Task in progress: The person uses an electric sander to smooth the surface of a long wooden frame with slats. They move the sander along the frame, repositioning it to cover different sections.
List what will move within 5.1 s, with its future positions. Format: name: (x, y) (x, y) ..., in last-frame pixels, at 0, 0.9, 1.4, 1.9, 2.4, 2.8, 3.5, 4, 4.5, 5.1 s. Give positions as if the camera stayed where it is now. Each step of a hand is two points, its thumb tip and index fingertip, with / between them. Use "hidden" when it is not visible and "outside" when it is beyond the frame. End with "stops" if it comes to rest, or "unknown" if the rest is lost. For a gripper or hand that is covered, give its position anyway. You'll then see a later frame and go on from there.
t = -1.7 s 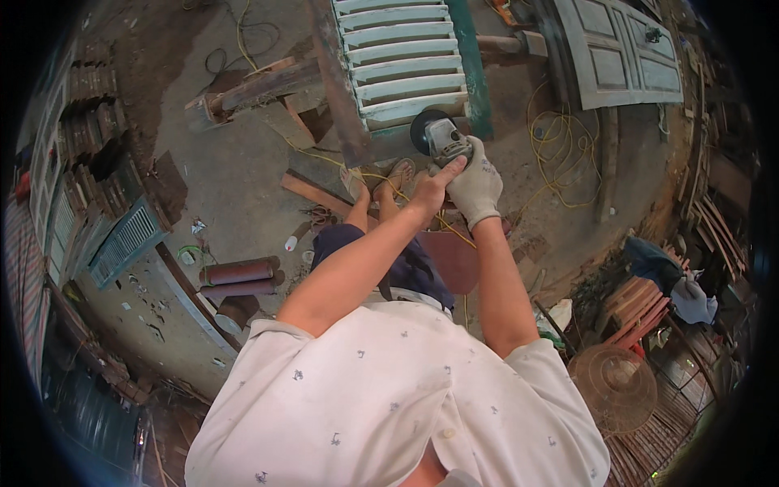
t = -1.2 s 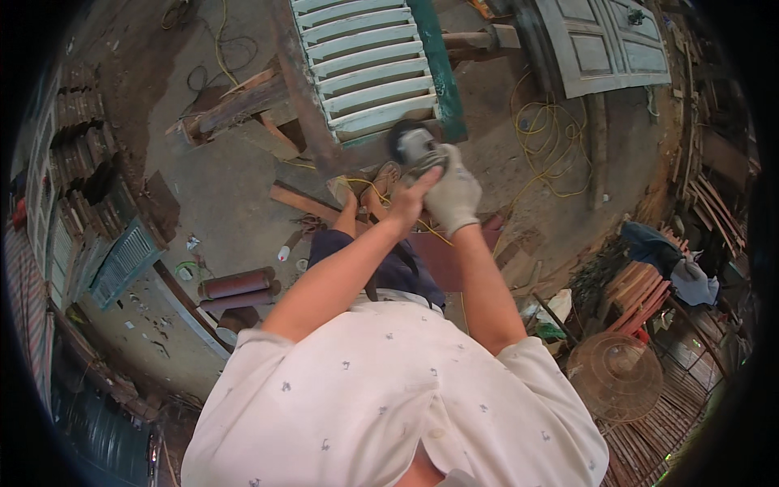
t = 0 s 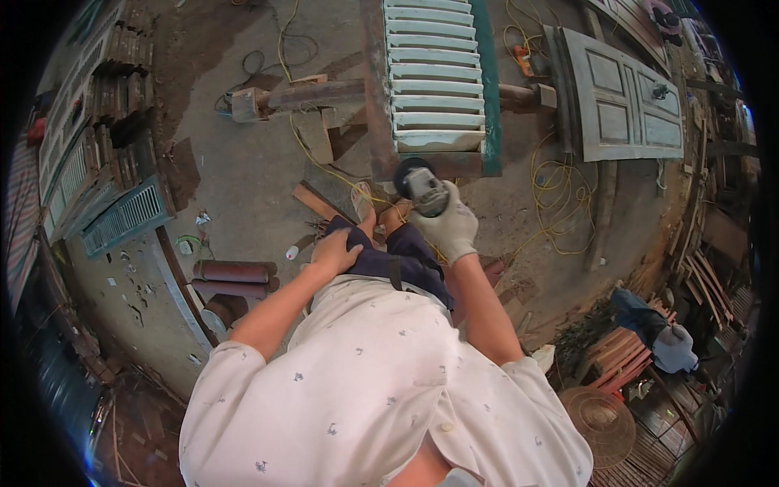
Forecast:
electric disc sander: (427, 195) (563, 232) (627, 258) (624, 204) (668, 197) (674, 183) (692, 100) (656, 20) (538, 130) (506, 165)
yellow power cord: (326, 172) (364, 213) (295, 210) (120, 211) (251, 205) (396, 197) outside (644, 36) (553, 95) (553, 95)
left hand: (362, 249)/(350, 229) (419, 245)/(434, 225) (266, 212)/(264, 210) unknown
right hand: (415, 213)/(445, 184) (619, 218)/(608, 195) (680, 259)/(668, 220) (679, 204)/(664, 165) (698, 198)/(687, 172) (696, 178)/(685, 161) (709, 99)/(699, 84) (656, 24)/(651, 8) (555, 140)/(529, 110) (522, 164)/(495, 143)

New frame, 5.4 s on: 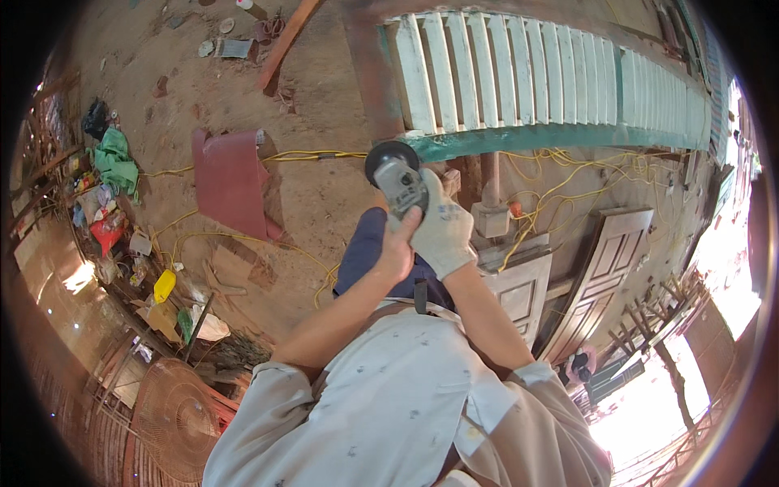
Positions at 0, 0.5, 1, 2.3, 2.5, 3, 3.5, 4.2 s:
electric disc sander: (403, 186) (394, 185) (411, 185) (408, 187) (401, 179) (402, 175) (404, 170) (445, 182)
left hand: (419, 208)/(425, 194) (408, 206)/(418, 195) (424, 206)/(431, 196) (418, 210)/(425, 201) (411, 201)/(418, 193) (413, 196)/(420, 190) (412, 192)/(420, 185) (458, 210)/(462, 204)
right hand: (406, 215)/(427, 175) (405, 212)/(424, 172) (413, 212)/(437, 172) (401, 216)/(432, 181) (396, 208)/(428, 173) (393, 205)/(431, 168) (394, 201)/(433, 165) (443, 211)/(471, 178)

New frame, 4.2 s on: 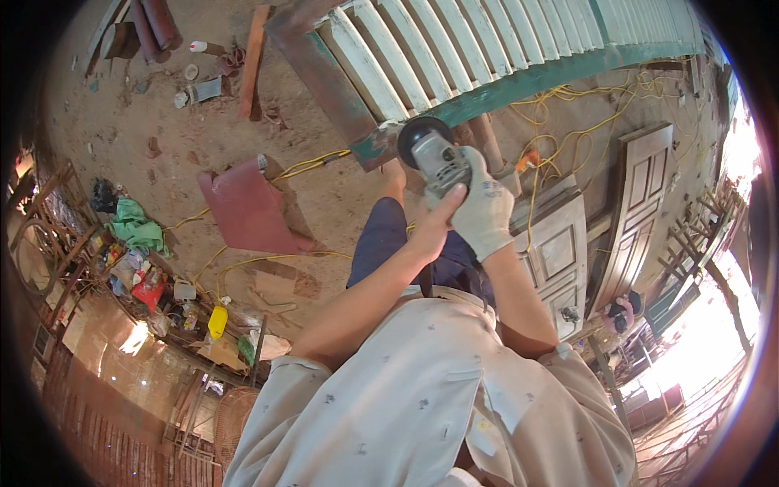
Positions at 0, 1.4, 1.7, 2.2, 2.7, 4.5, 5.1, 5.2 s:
electric disc sander: (439, 162) (383, 159) (381, 148) (367, 118) (393, 201) (443, 162) (436, 162) (459, 151)
left hand: (459, 188)/(465, 179) (403, 177)/(411, 162) (400, 165)/(405, 149) (382, 133)/(396, 127) (412, 220)/(423, 207) (467, 183)/(472, 174) (466, 177)/(470, 164) (482, 169)/(485, 159)
right hand: (444, 193)/(466, 151) (400, 185)/(409, 137) (397, 175)/(406, 130) (388, 142)/(396, 100) (408, 227)/(412, 179) (456, 190)/(468, 142) (462, 185)/(463, 139) (476, 178)/(481, 133)

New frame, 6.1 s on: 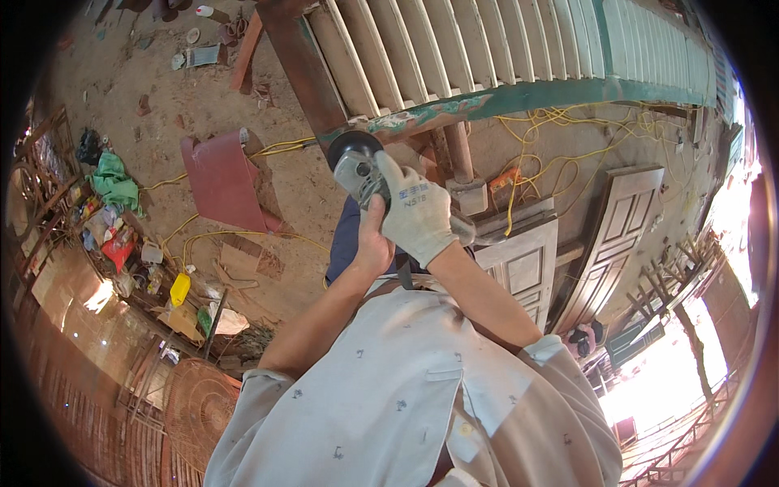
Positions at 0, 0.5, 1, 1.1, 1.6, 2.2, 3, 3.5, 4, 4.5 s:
electric disc sander: (363, 178) (426, 155) (424, 156) (411, 156) (447, 149) (483, 138) (493, 140) (542, 124) (558, 126) (575, 155)
left hand: (373, 196)/(394, 180) (442, 175)/(455, 166) (439, 174)/(452, 164) (428, 176)/(444, 165) (469, 168)/(479, 164) (502, 162)/(505, 161) (513, 165)/(510, 161) (561, 145)/(553, 146) (578, 149)/(569, 149) (555, 216)/(539, 175)
right hand: (380, 201)/(385, 156) (435, 184)/(452, 137) (434, 181)/(449, 137) (426, 183)/(438, 137) (458, 178)/(472, 136) (493, 166)/(511, 127) (503, 169)/(519, 132) (551, 152)/(568, 122) (559, 150)/(577, 125) (564, 175)/(582, 145)

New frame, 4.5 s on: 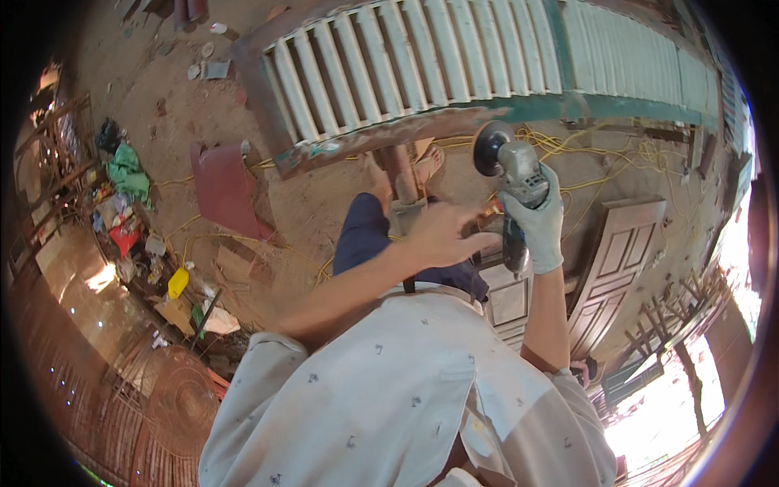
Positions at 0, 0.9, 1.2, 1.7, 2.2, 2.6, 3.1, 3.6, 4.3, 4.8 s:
electric disc sander: (521, 177) (362, 191) (326, 188) (383, 175) (404, 163) (480, 145) (473, 149) (541, 136) (566, 134) (487, 149)
left hand: (493, 240)/(484, 198) (370, 231)/(396, 228) (333, 203)/(362, 192) (397, 198)/(416, 189) (416, 182)/(437, 176) (498, 163)/(509, 160) (491, 167)/(501, 162) (558, 158)/(555, 160) (581, 155)/(576, 155) (503, 168)/(508, 161)
right hand: (505, 197)/(532, 165) (354, 219)/(378, 171) (338, 211)/(341, 167) (387, 205)/(404, 159) (412, 190)/(428, 146) (490, 173)/(504, 131) (488, 175)/(499, 133) (544, 163)/(561, 131) (564, 155)/(585, 127) (496, 173)/(510, 136)

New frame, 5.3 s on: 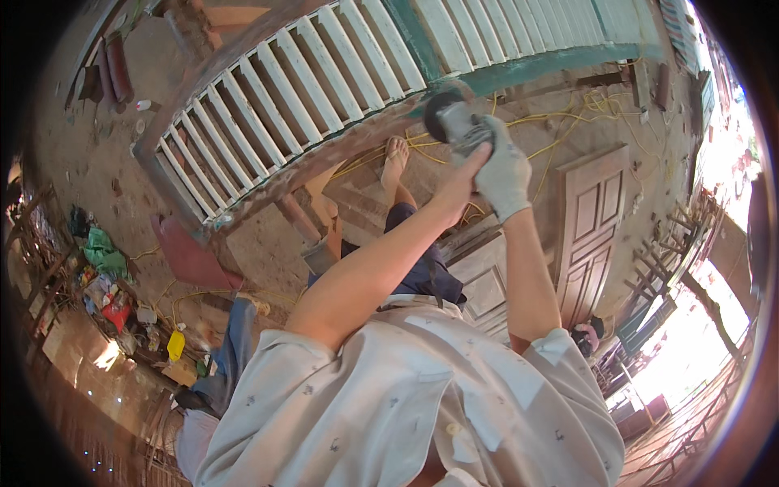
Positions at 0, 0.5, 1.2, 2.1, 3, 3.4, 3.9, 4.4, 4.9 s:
electric disc sander: (464, 130) (432, 138) (467, 123) (550, 100) (429, 151) (425, 141) (460, 126) stops
left hand: (482, 148)/(485, 154) (449, 152)/(454, 150) (486, 140)/(487, 143) (556, 117)/(546, 129) (442, 176)/(456, 175) (442, 156)/(458, 151) (483, 137)/(488, 137) stops
right hand: (468, 153)/(485, 119) (441, 159)/(457, 123) (474, 148)/(489, 115) (545, 113)/(565, 97) (438, 174)/(447, 125) (441, 162)/(442, 119) (472, 151)/(477, 108) stops

